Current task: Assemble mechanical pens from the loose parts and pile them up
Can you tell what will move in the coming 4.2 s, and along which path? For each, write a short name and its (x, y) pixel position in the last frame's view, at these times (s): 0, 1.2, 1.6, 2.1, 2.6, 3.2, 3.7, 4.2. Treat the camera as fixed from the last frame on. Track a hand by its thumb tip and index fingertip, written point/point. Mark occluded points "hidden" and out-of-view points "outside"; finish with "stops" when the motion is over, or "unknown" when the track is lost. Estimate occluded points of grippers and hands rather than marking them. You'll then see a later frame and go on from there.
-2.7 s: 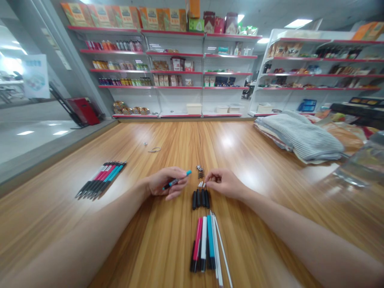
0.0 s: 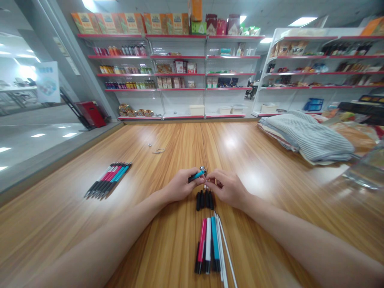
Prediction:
thin white pen refill: (227, 250) (227, 250) (227, 250) (227, 250) (227, 250) (235, 257) (259, 215) (216, 171)
left hand: (205, 180)/(202, 183) (205, 178)/(206, 179) (205, 178)/(204, 182) (205, 182)/(208, 181) (203, 180)/(200, 185) (188, 162)/(181, 174) (196, 168)/(196, 178) (202, 176)/(203, 183)
right hand: (207, 184)/(208, 182) (213, 177)/(208, 176) (212, 178)/(207, 177) (210, 179)/(208, 180) (209, 182)/(213, 178) (227, 245)/(238, 233) (248, 209)/(248, 206) (227, 166)/(226, 167)

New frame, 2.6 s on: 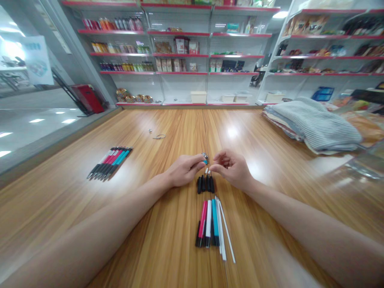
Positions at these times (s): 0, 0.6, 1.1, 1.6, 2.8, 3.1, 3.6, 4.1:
thin white pen refill: (227, 228) (233, 234) (258, 199) (218, 156) (210, 159) (208, 160) (203, 157) (204, 156)
left hand: (205, 165)/(201, 170) (189, 147)/(183, 159) (198, 153)/(197, 163) (204, 161)/(204, 168) (201, 167)/(201, 169) (201, 164)/(198, 168) (199, 161)/(195, 165) (199, 160)/(195, 165)
right hand: (211, 167)/(215, 164) (226, 224)/(237, 215) (248, 194)/(248, 191) (229, 152)/(228, 153) (206, 159)/(210, 173) (217, 147)/(212, 169) (213, 161)/(208, 159) (215, 161)/(210, 160)

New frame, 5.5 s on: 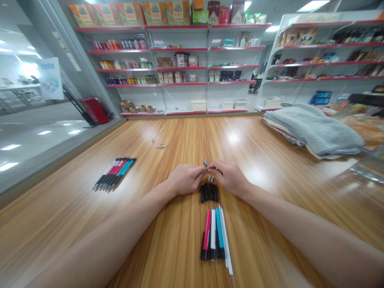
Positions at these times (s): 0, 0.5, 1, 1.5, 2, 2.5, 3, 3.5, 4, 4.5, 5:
black pen grip: (215, 194) (215, 194) (215, 194) (223, 196) (221, 176) (219, 165) (219, 165) (216, 168) (212, 169) stops
right hand: (211, 169)/(208, 170) (217, 163)/(219, 174) (211, 171)/(219, 181) (221, 190)/(233, 191) (222, 178)/(225, 179) (221, 165)/(218, 166) (219, 165)/(217, 166) (216, 170)/(212, 168) (213, 174)/(210, 167) (216, 170)/(211, 164) (215, 171)/(212, 169)

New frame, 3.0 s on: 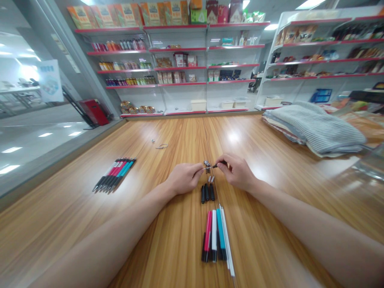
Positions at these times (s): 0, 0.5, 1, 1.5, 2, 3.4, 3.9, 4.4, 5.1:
black pen grip: (219, 165) (216, 168) (213, 169) (211, 168) (212, 168) (212, 170) (205, 163) stops
left hand: (203, 172)/(199, 176) (205, 173)/(203, 175) (206, 173)/(207, 171) (205, 172)/(204, 171) (205, 172)/(204, 172) (206, 173)/(205, 173) (202, 165)/(199, 169) (203, 165)/(199, 167) (203, 165)/(198, 171)
right hand: (219, 165)/(217, 166) (216, 170)/(212, 168) (214, 174)/(211, 167) (216, 170)/(211, 164) (216, 171)/(213, 169) (214, 172)/(212, 167) (217, 165)/(211, 163) (218, 169)/(211, 165) (220, 170)/(214, 168)

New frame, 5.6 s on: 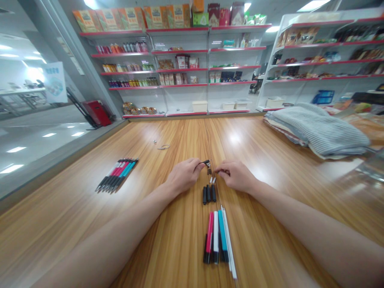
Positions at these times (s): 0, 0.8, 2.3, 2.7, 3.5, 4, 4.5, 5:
black pen grip: (205, 162) (204, 165) (209, 170) stops
left hand: (204, 166)/(201, 169) (205, 168)/(204, 168) (207, 174)/(205, 173) (208, 174)/(206, 172) (208, 173)/(204, 170) (207, 172)/(207, 172) (209, 173)/(209, 171) (209, 174)/(209, 169)

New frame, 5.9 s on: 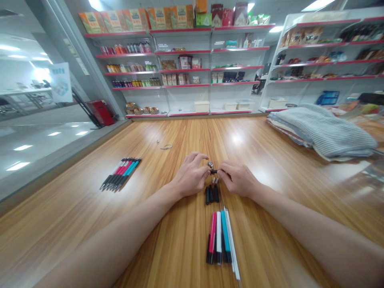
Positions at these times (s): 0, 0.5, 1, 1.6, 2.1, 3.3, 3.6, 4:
turquoise pen barrel: hidden hidden (201, 165) (217, 161) (216, 173) (223, 171) (219, 166) (215, 168)
black pen grip: (213, 172) (213, 172) (208, 162) (202, 171) (203, 171) (207, 168) (208, 165) (206, 170)
silver pen tip: hidden hidden (216, 160) (193, 177) hidden hidden hidden hidden
left hand: (210, 173)/(211, 171) (209, 173)/(208, 173) (207, 166)/(207, 162) (211, 173)/(207, 167) (214, 175)/(209, 173) (210, 172)/(210, 170) (206, 167)/(209, 166) (205, 167)/(201, 179)
right hand: (221, 172)/(222, 176) (221, 172)/(222, 176) (220, 171)/(219, 163) (217, 170)/(225, 167) (218, 178)/(213, 170) (219, 173)/(218, 170) (220, 168)/(220, 166) (218, 169)/(218, 169)

